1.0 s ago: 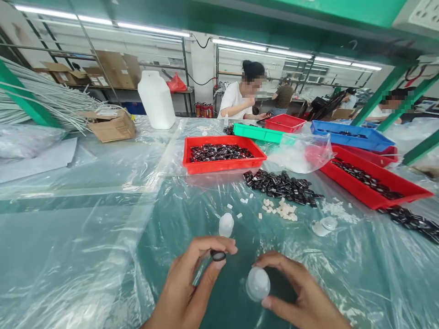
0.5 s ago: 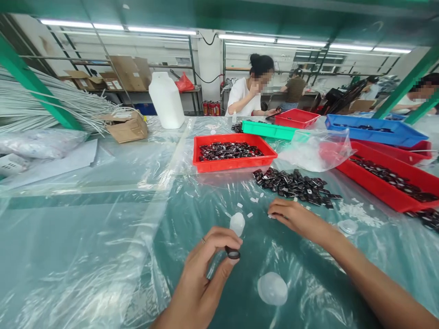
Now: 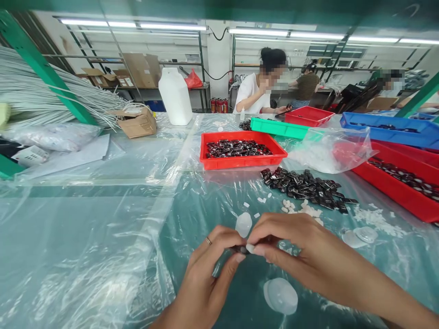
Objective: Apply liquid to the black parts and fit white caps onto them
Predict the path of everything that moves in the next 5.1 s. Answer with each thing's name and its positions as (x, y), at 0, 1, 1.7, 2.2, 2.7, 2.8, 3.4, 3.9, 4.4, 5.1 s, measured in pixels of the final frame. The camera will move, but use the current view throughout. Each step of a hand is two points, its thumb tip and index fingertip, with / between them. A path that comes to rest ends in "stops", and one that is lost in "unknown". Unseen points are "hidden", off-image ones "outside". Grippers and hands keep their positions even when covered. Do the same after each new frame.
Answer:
black plastic shell: (239, 249) hidden hidden hidden hidden (237, 250) (236, 250) (234, 249) (236, 253) (234, 256)
white oval cap: (250, 248) (255, 258) (268, 256) (255, 249) (245, 245) (243, 244) (244, 246) (244, 245) (246, 244) (244, 247)
tiny clear plastic insert: hidden hidden hidden hidden hidden hidden (358, 206) (253, 219) (246, 237) (240, 243)
left hand: (237, 252)/(249, 251) (243, 270)/(258, 260) unknown
right hand: (253, 245)/(254, 254) (252, 264)/(258, 265) (271, 247)/(273, 244) (367, 225)/(368, 220) (365, 218)/(368, 212) (368, 216)/(371, 212) (380, 202)/(373, 203) (254, 227)/(250, 227) (256, 240)/(247, 237) (253, 244)/(242, 244)

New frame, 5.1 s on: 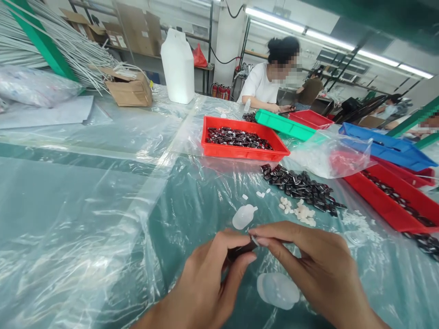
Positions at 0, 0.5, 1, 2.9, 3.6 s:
black plastic shell: (241, 249) (236, 249) (229, 244) (223, 242) (222, 248)
white oval cap: (254, 241) (251, 241) (245, 237) (236, 232) (236, 238)
left hand: (246, 255)/(253, 247) (243, 251)/(247, 246) (236, 247)/(239, 241) (225, 245)/(227, 241) (229, 250)/(228, 247)
right hand: (266, 239)/(256, 237) (268, 247)/(249, 240) (253, 232)/(244, 229) (247, 244)/(238, 230) unknown

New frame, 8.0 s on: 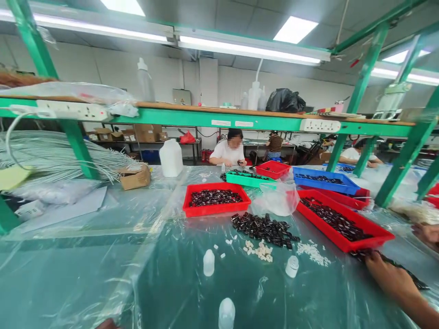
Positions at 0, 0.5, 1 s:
black plastic shell: hidden (247, 305) outside
right hand: (365, 260)/(367, 260) (240, 318)/(237, 305) outside/(232, 294)

